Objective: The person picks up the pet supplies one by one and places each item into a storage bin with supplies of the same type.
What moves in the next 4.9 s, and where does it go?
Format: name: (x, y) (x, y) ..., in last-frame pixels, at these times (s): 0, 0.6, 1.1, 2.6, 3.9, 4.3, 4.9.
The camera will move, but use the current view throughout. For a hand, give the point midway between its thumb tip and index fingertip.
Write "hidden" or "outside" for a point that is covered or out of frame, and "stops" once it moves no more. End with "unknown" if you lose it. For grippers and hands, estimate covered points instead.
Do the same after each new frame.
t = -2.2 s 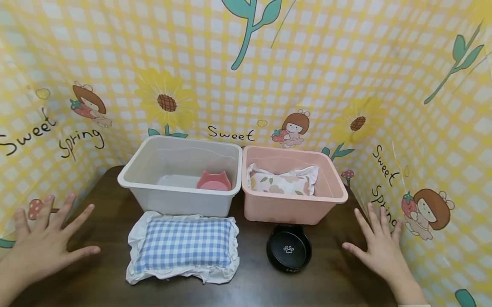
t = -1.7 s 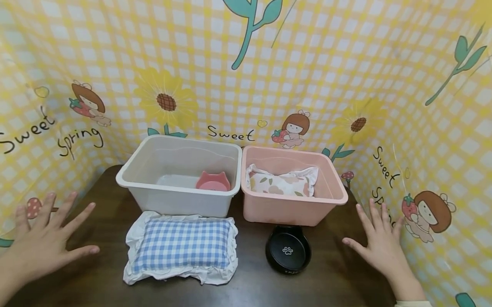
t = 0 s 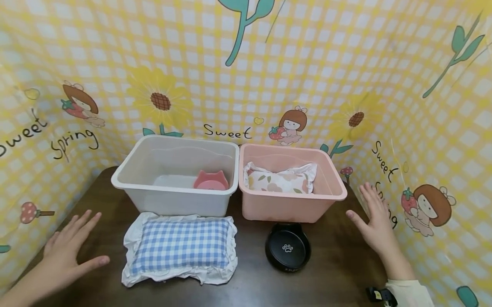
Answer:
blue gingham pillow with white ruffle: (182, 246) (182, 246) (182, 246) (185, 246) (202, 221) (218, 190) (234, 166)
left hand: (100, 235) (118, 240) (130, 249) (141, 252) (143, 221) (163, 186) (182, 159)
right hand: (343, 198) (338, 195) (331, 194) stops

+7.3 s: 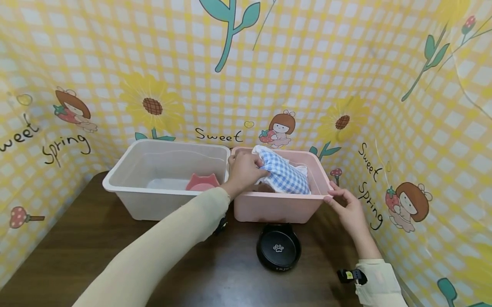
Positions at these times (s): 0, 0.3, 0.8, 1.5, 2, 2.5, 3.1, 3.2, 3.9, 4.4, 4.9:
black pet bowl with paw print: (278, 248) (278, 248) (278, 248) (278, 248) (278, 248) (278, 248) (278, 248) (278, 248) (270, 249) (262, 246) (245, 229)
left hand: (258, 171) (256, 176) (245, 178) (257, 206) (257, 223) (260, 226) (260, 225) (260, 225) (260, 222) (257, 218) (244, 202)

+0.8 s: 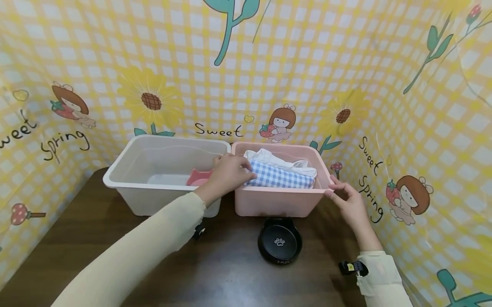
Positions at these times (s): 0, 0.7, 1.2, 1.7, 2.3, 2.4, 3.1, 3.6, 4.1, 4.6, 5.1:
black pet bowl with paw print: (279, 241) (279, 241) (279, 241) (279, 241) (279, 242) (279, 243) (270, 244) (263, 241) (246, 225) (223, 200) (202, 181)
left hand: (245, 173) (257, 201) (258, 218) (261, 221) (261, 220) (260, 220) (260, 217) (258, 213) (245, 198) (222, 174) (200, 154)

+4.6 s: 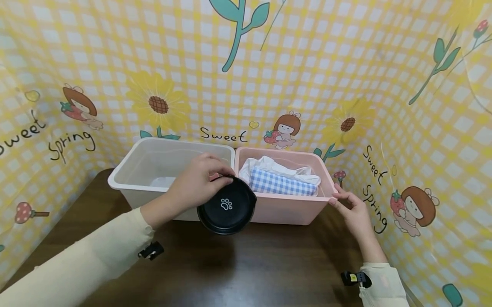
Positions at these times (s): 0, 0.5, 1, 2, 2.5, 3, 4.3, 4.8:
black pet bowl with paw print: (227, 205) (206, 185) (185, 171) (163, 163) (160, 171) (161, 178) (166, 181) (166, 181)
left hand: (227, 178) (205, 158) (183, 144) (160, 142) (157, 152) (160, 160) (161, 155) (149, 152)

